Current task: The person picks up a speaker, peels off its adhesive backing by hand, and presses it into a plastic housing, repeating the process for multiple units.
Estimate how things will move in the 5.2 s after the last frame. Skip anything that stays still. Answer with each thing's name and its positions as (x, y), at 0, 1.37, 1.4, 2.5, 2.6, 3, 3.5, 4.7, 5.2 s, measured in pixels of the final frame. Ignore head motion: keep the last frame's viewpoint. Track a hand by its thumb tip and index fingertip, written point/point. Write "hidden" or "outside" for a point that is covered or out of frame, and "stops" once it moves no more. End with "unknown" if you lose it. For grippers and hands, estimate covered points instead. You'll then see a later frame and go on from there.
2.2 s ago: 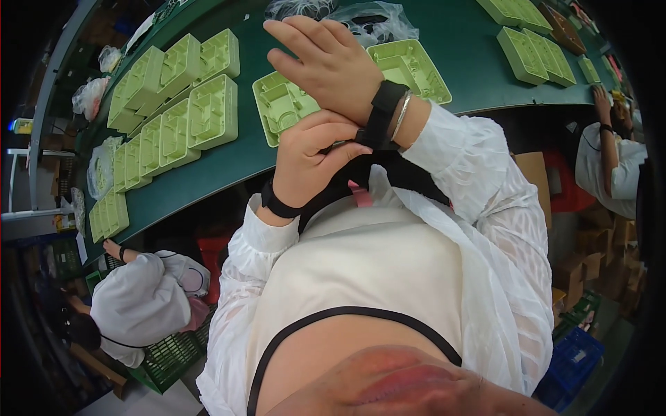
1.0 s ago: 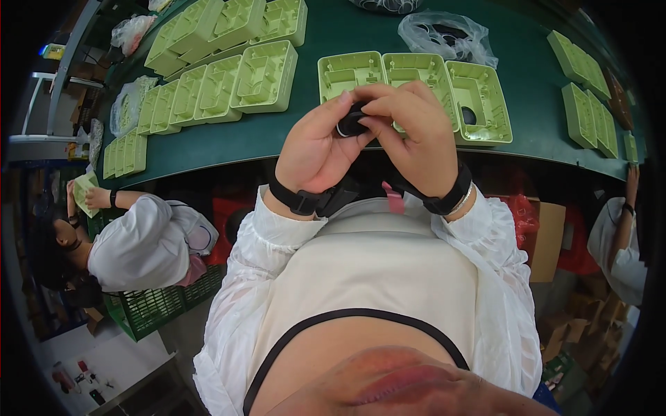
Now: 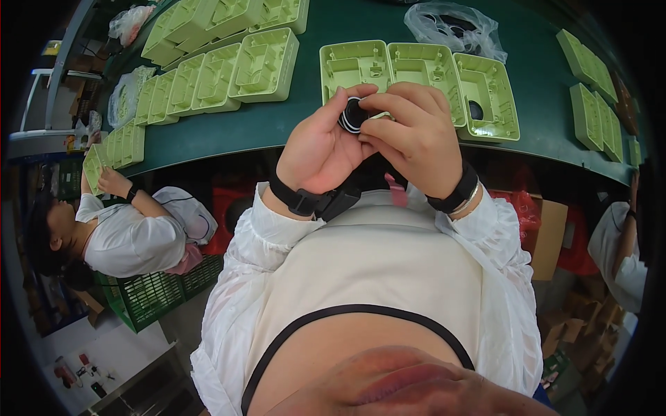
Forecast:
round black speaker: (356, 114) (378, 107) (378, 109) (381, 149) (386, 151) (410, 140) (403, 93) (392, 127) (383, 130)
stack of black speakers: (349, 120) (339, 129) (338, 130) (356, 143) (361, 138) (334, 140) (304, 143) hidden hidden
green plastic housing: (355, 71) (355, 71) (355, 71) (355, 71) (355, 71) (355, 71) (355, 71) (363, 84) (353, 85)
white adhesive backing ring: hidden (371, 115) (370, 116) (504, 183) hidden hidden hidden hidden hidden
left hand: (335, 89)/(377, 92) (366, 125)/(368, 120) (365, 125)/(367, 119) (372, 152)/(378, 149) (372, 150)/(379, 148) (373, 133)/(382, 135) (332, 136)/(329, 116) (340, 142)/(336, 110) (332, 139)/(328, 110)
right hand: (375, 137)/(372, 126) (394, 104)/(396, 88) (393, 106)/(395, 89) (514, 196)/(514, 190) (534, 217)/(535, 209) (438, 154)/(431, 132) (382, 78)/(383, 74) (365, 88)/(366, 85) (357, 94)/(365, 95)

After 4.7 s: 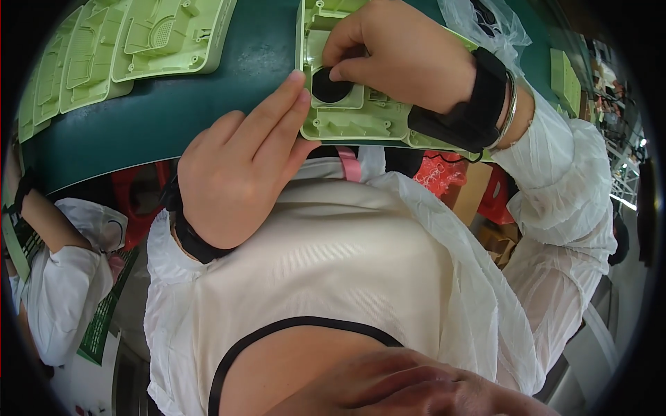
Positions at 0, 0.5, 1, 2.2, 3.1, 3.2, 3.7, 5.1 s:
round black speaker: (332, 84) (321, 88) (324, 89) (328, 82) (293, 63) (295, 65) (295, 65) hidden
stack of black speakers: hidden hidden hidden hidden hidden hidden (295, 132) (312, 96)
green plastic housing: (352, 71) (335, 70) (353, 80) (361, 77) (367, 62) (380, 71) (405, 100) (533, 123)
green plastic housing: (442, 130) (442, 130) (442, 130) (442, 130) (442, 130) (442, 130) (458, 100) (553, 135)
green plastic housing: (489, 118) (489, 118) (489, 118) (489, 118) (489, 118) (489, 118) (507, 126) (564, 147)
left hand: (293, 140)/(295, 99) (282, 137)/(282, 99) (294, 144)/(298, 104) (295, 148)/(303, 100) (302, 133)/(297, 84) (298, 124)/(288, 71) (330, 129)/(325, 79) (365, 100)/(344, 87)
right hand: (340, 64)/(339, 57) (329, 75)/(338, 74) (349, 85)/(358, 80) (361, 151)/(328, 93) (365, 157)/(360, 101) (399, 158)/(424, 105) (430, 148)/(460, 126) (500, 139)/(507, 133)

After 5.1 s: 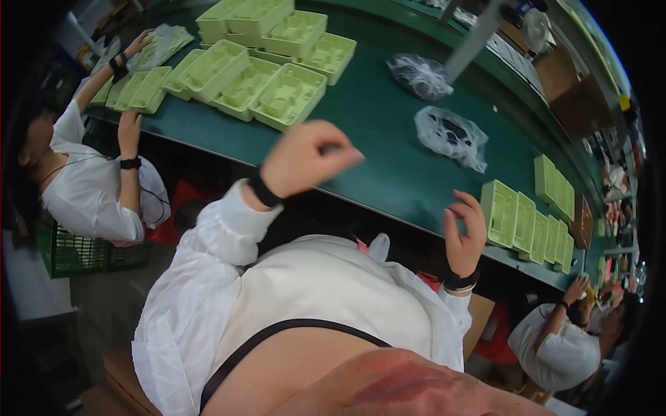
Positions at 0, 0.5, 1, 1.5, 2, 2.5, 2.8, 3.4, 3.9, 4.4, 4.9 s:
round black speaker: hidden hidden hidden hidden hidden hidden hidden (395, 187) (401, 195) (411, 198) (422, 202)
stack of black speakers: (329, 150) hidden hidden hidden hidden (242, 127) (262, 133) (389, 189) (395, 196) (390, 191) (386, 195)
green plastic housing: (215, 69) (215, 68) (325, 103) (366, 121) (339, 119) (431, 197) (447, 198) (456, 195) stops
green plastic housing: (288, 97) (288, 97) (288, 97) (288, 97) (290, 101) (387, 171) (408, 175) (415, 170) stops
green plastic housing: (248, 88) (248, 88) (248, 88) (248, 88) (246, 90) (337, 152) (359, 158) stops
green plastic housing: hidden hidden (217, 75) (217, 75) (214, 77) (290, 129) (310, 136) stops
green plastic housing: (184, 74) (184, 74) (184, 74) (184, 74) (190, 68) (248, 102) (263, 108) (257, 117) stops
left hand: (351, 156)/(344, 152) (208, 99)/(204, 86) (310, 155)/(312, 147) (212, 71)/(208, 71) (193, 86)/(188, 85) (254, 129)/(247, 121) (276, 132)/(267, 124) (392, 165)/(417, 177) (400, 171)/(422, 183) (397, 173)/(413, 189) (408, 204)/(406, 205)
right hand: (454, 212)/(459, 206) (301, 170)/(297, 144) (345, 123)/(356, 112) (382, 127)/(382, 120) (357, 133)/(356, 133) (445, 210)/(448, 196) (463, 209)/(468, 197) (412, 195)/(421, 171) (408, 203)/(414, 191) (419, 203)/(425, 194) (428, 203)/(435, 192)

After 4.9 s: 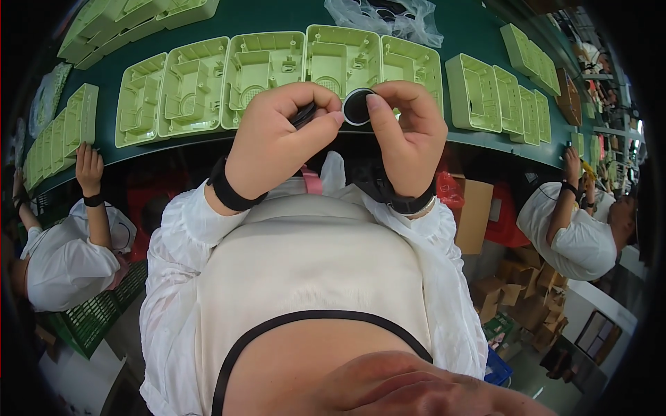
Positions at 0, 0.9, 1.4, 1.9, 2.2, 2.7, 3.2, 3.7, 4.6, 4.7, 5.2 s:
round black speaker: (359, 106) (322, 99) (320, 103) (324, 102) (322, 103) (346, 121) (375, 154) (387, 133) (405, 88) (398, 92) (391, 97)
stack of black speakers: (303, 115) (288, 110) (287, 109) (287, 113) (288, 113) (309, 127) (335, 131) hidden hidden hidden hidden
green plastic housing: (412, 75) (412, 75) (412, 75) (412, 75) (412, 75) (412, 75) (412, 75) (412, 75) (412, 75) (412, 75) (403, 88)
white adhesive backing ring: (349, 112) hidden hidden hidden hidden (352, 133) hidden hidden hidden hidden hidden
left hand: (337, 116)/(337, 117) (324, 111)/(326, 110) (317, 114)/(320, 112) (321, 115)/(322, 117) (318, 117)/(318, 117) (336, 136)/(332, 135) (357, 149)/(359, 150) (366, 123)/(376, 127) (338, 95)/(376, 78) (339, 100)/(380, 82) (342, 117)/(373, 89)

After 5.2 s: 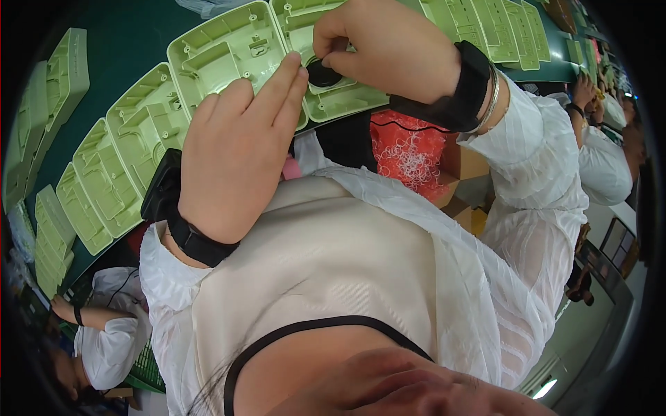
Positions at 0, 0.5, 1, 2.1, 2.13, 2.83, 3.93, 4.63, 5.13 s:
round black speaker: (324, 72) (320, 73) (320, 75) (319, 69) (319, 69) (322, 70) (319, 70) (371, 58) hidden
stack of black speakers: hidden hidden hidden hidden hidden hidden hidden (205, 187) (166, 189)
green plastic housing: (454, 23) (454, 23) (454, 23) (454, 23) (454, 23) (454, 23) (454, 23) (454, 23) (514, 25)
green plastic housing: (495, 29) (495, 29) (495, 29) (495, 29) (495, 29) (495, 29) (495, 29) (495, 29) (541, 37)
green plastic housing: (521, 36) (521, 36) (521, 36) (521, 36) (521, 36) (521, 36) (521, 36) (521, 36) (564, 54)
green plastic housing: (333, 58) (328, 59) (327, 60) (330, 56) (327, 56) (330, 56) (329, 49) (378, 37) (468, 19)
left hand: (267, 132)/(293, 76) (265, 131)/(292, 77) (262, 128)/(293, 76) (267, 139)/(291, 77) (261, 137)/(293, 77) (247, 135)/(299, 74) (266, 145)/(296, 78) (239, 168)/(252, 131) (157, 174)/(193, 130)
right hand: (334, 51)/(336, 49) (335, 56)/(339, 59) (335, 58)/(342, 58) (340, 43)/(331, 29) (344, 50)/(334, 30) (342, 122)/(312, 70) (342, 119)/(328, 72) (389, 98)/(380, 71) (480, 62)/(481, 40)

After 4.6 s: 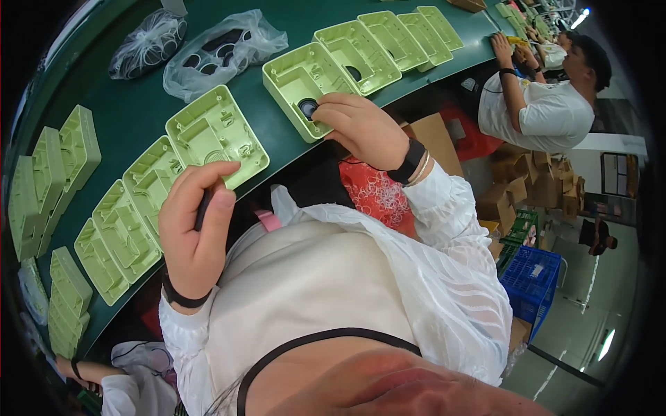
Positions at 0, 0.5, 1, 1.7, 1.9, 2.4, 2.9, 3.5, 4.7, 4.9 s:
round black speaker: hidden hidden (196, 195) (193, 215) (207, 186) (203, 184) (196, 191) (238, 195) (237, 141) (222, 154)
stack of black speakers: (204, 208) (177, 217) (196, 201) (192, 221) (175, 212) (183, 217) (184, 217) (212, 222) hidden hidden
green plastic housing: (357, 57) (414, 34) (426, 36) stops
green plastic housing: (393, 41) (438, 30) (449, 33) stops
green plastic housing: (423, 38) (459, 31) (467, 34) stops
green plastic housing: (307, 90) (381, 47) (403, 44) stops
white adhesive backing ring: hidden hidden hidden hidden (204, 195) (202, 190) (223, 193) (250, 197) hidden hidden
left hand: (226, 193)/(231, 167) (170, 203)/(193, 174) (168, 191)/(203, 163) (166, 206)/(189, 184) (185, 206)/(198, 184) (204, 201)/(203, 195) (203, 201)/(204, 196) (231, 215)/(227, 212) (207, 224)/(198, 207) (193, 214)/(173, 195)
right hand: (333, 135)/(317, 115) (405, 79)/(397, 61) (232, 174)/(206, 160) (207, 201)/(187, 196) (217, 186)/(210, 172) (219, 184)/(205, 172) (224, 197)/(204, 197) (259, 184)/(253, 180) (253, 136)/(249, 127) (230, 144)/(228, 136)

